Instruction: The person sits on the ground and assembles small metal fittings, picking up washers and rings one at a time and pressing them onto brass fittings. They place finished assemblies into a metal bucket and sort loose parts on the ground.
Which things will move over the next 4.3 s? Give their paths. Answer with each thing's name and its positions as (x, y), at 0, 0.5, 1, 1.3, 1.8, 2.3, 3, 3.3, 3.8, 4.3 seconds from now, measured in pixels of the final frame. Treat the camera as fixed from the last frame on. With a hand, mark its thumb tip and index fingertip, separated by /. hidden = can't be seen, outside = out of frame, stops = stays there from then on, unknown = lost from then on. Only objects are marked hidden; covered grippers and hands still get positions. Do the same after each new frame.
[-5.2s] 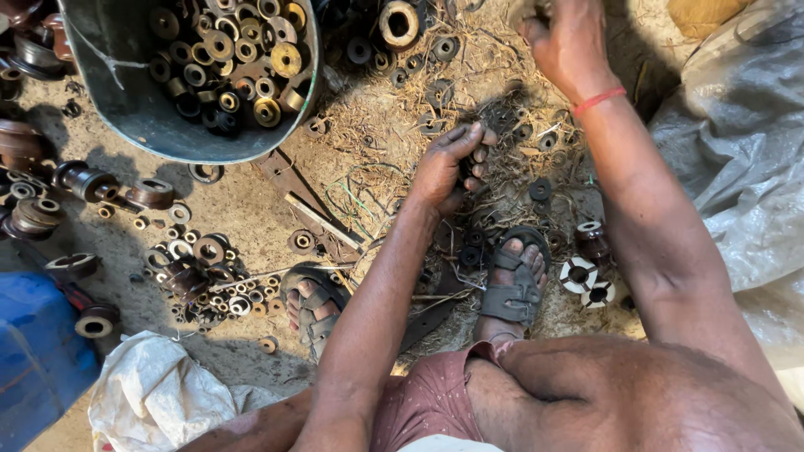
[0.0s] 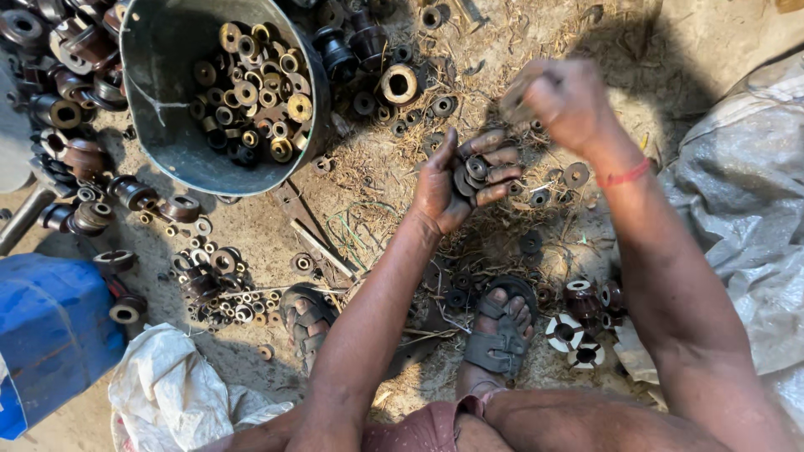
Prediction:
metal bucket of brass fittings: (224, 94) (224, 94) (224, 94) (224, 94) (231, 95) (299, 85) (295, 76) (280, 110) (263, 220) (255, 218)
handful of metal washers: (474, 173) (352, 149) hidden hidden hidden hidden hidden hidden hidden hidden
dark brown spool-shaped insulator: (366, 40) (366, 40) (366, 40) (366, 40) (366, 40) (366, 40) (366, 40) (366, 40) (366, 40) (456, 32)
left hand: (451, 133)/(494, 139) (323, 105)/(354, 118) (243, 76)/(201, 42) outside/(446, 25) (189, 75)/(198, 90) (340, 255)/(339, 237) (212, 119)/(201, 118) (228, 178)/(223, 163) (225, 275)/(220, 275) (212, 268)/(188, 268)

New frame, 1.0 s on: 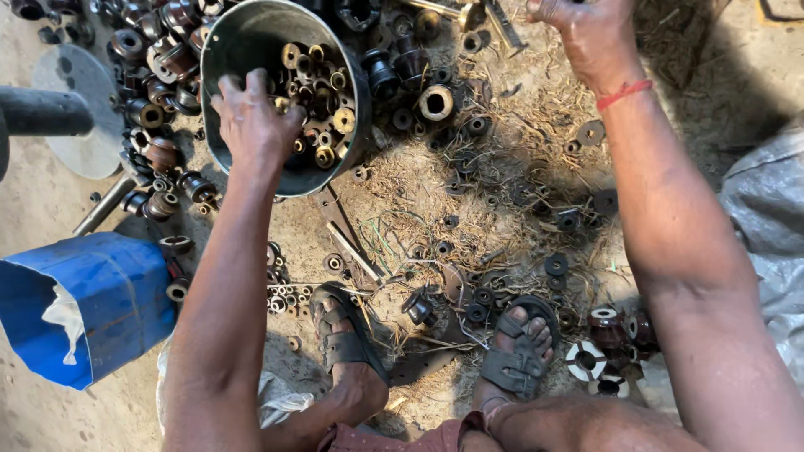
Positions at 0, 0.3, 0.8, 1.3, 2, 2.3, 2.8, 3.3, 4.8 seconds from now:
metal bucket of brass fittings: (286, 97) (286, 97) (288, 108) (348, 100) (345, 92) (329, 122) (306, 220) (299, 218) (265, 223)
dark brown spool-shaped insulator: (410, 58) (410, 58) (410, 58) (410, 58) (410, 58) (410, 58) (410, 58) (499, 56) (495, 89)
left hand: (300, 92)/(267, 62) (455, 8)/(484, 53) (255, 91)/(261, 104) (372, 260)/(373, 242) (270, 128)/(262, 126) (278, 180)/(276, 166) (267, 268)/(263, 267) (257, 261)/(237, 258) unknown

